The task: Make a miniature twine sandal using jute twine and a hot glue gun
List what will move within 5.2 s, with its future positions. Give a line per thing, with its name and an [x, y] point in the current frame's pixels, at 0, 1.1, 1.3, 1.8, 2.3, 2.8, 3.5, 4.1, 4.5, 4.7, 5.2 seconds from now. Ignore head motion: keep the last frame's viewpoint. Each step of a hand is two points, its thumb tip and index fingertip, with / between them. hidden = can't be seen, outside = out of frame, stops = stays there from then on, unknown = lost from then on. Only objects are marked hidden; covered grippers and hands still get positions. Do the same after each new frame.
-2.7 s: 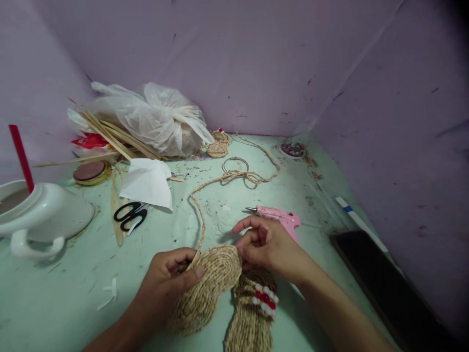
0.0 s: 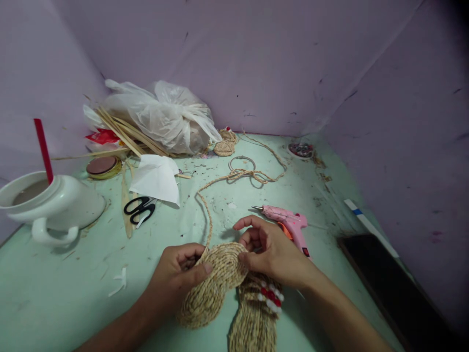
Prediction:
plain coiled twine sole: [213, 282] [212, 282] [212, 282] [213, 284] [208, 282] [218, 270] [216, 283] stops
twine sandal with red and white beads: [255, 313] [255, 313] [255, 313] [255, 313] [255, 313] [254, 312] [263, 307] [261, 302] [253, 300] [252, 301] [250, 303]
left hand: [217, 268]/[215, 269] [216, 269]/[215, 267] [216, 268]/[214, 267] [218, 272]/[216, 271] [218, 265]/[217, 263] [216, 255]/[211, 257] [205, 240]/[184, 216] [253, 252]/[252, 252] [241, 253]/[242, 259] [238, 253]/[242, 260] [232, 256]/[234, 262]
right hand: [241, 262]/[235, 232] [241, 261]/[233, 232] [240, 259]/[234, 232] [235, 255]/[232, 226] [237, 248]/[238, 221] [277, 322]/[264, 297] [283, 314]/[275, 294] [280, 308]/[272, 285] [277, 306]/[265, 283] [275, 309]/[262, 284] [275, 311]/[263, 287]

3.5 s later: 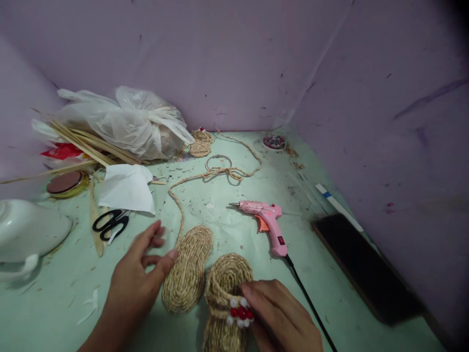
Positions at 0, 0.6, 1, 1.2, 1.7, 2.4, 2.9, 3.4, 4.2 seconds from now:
twine sandal with red and white beads: [228, 306] [227, 300] [222, 300] [220, 302] [219, 304] [218, 308] [220, 308] stops
left hand: [178, 247]/[159, 225] [223, 251]/[225, 250] [214, 253]/[215, 260] [210, 254]/[214, 261] [206, 259]/[209, 264] [202, 267]/[205, 271] [209, 268]/[206, 270] [205, 265]/[205, 270] [209, 267]/[206, 270]
right hand: [254, 308]/[240, 290] [253, 302]/[238, 281] [251, 301]/[232, 281] [249, 303]/[229, 282] [249, 305]/[229, 285] [249, 307]/[227, 290] [252, 310]/[231, 293] [232, 308]/[237, 254] [230, 307]/[234, 257]

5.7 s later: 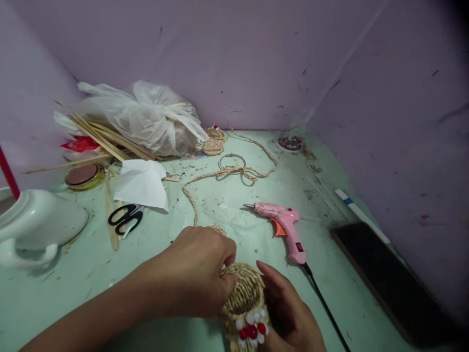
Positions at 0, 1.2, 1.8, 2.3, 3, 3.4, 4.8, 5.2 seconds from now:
left hand: [229, 276]/[221, 278] [233, 272]/[233, 273] [226, 262]/[228, 274] [223, 264]/[227, 276] [222, 266]/[224, 278] [223, 267]/[225, 277] [228, 269]/[222, 277] [230, 274]/[223, 277]
right hand: [251, 313]/[253, 266] [251, 307]/[257, 264] [255, 303]/[253, 261] stops

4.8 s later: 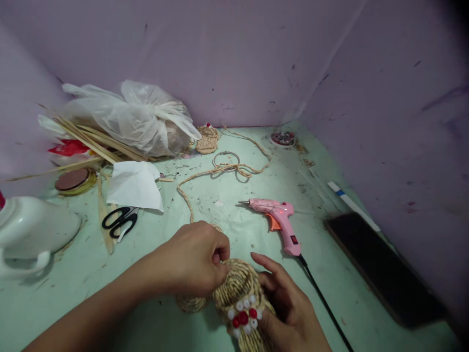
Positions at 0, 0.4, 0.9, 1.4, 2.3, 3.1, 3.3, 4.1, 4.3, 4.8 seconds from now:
plain coiled twine sole: [191, 303] [191, 303] [191, 303] [195, 287] [200, 268] [182, 265] [177, 261] [182, 279] [178, 292] [187, 264]
twine sandal with red and white beads: [241, 309] [242, 309] [243, 309] [242, 308] [248, 282] stops
left hand: [223, 266]/[219, 274] [226, 270]/[219, 273] [225, 269]/[219, 272] [226, 273]/[217, 274] [186, 272]/[176, 276] [177, 264]/[180, 257] [171, 253]/[177, 249] [173, 239]/[176, 242] [171, 243]/[175, 244] [178, 246]/[179, 244]

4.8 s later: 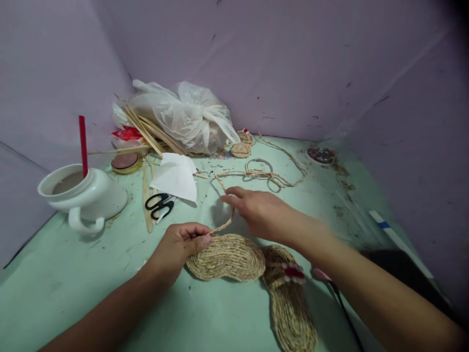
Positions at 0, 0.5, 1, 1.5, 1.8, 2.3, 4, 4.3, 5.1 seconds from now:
plain coiled twine sole: [225, 258] [220, 248] [218, 251] [216, 247] [217, 252] [217, 248] stops
pink hot glue gun: [320, 274] [320, 274] [301, 243] [329, 212] [335, 210] [292, 238] hidden [271, 237] [283, 235]
left hand: [218, 239]/[214, 237] [211, 231]/[207, 228] [204, 228]/[203, 229] [203, 227]/[204, 229] [203, 227]/[204, 231] [205, 227]/[207, 231] stops
right hand: [246, 213]/[224, 203] [324, 281]/[327, 276] [320, 259]/[311, 249] [345, 232]/[321, 223] [340, 235]/[323, 219] [300, 270]/[286, 251] unknown

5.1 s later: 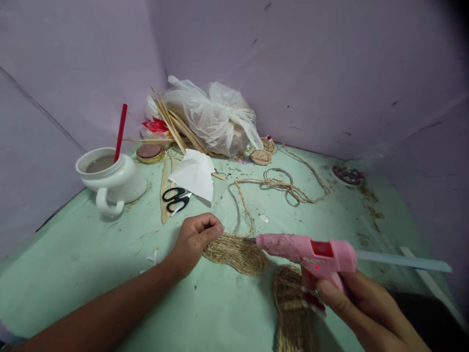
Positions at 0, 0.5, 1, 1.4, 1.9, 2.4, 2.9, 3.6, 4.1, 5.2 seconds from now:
plain coiled twine sole: [234, 253] [235, 253] [234, 254] [235, 254] [235, 254] [235, 253] [236, 252] [236, 252] [234, 254] [238, 264]
pink hot glue gun: [314, 255] [308, 255] [304, 256] [320, 259] [315, 258] [317, 257] [325, 260] [342, 251] [335, 238] [335, 238]
long jute twine strand: [261, 182] [261, 182] [261, 182] [261, 182] [261, 182] [261, 182] [261, 182] [261, 182] [261, 182] [272, 190]
right hand: [317, 281]/[303, 274] [310, 284]/[299, 277] [306, 285]/[298, 277] [319, 288]/[305, 280] [316, 287]/[303, 283] [317, 284]/[305, 289] [325, 287]/[313, 287] [342, 268]/[334, 279] [312, 229]/[295, 219] [272, 246]/[258, 250]

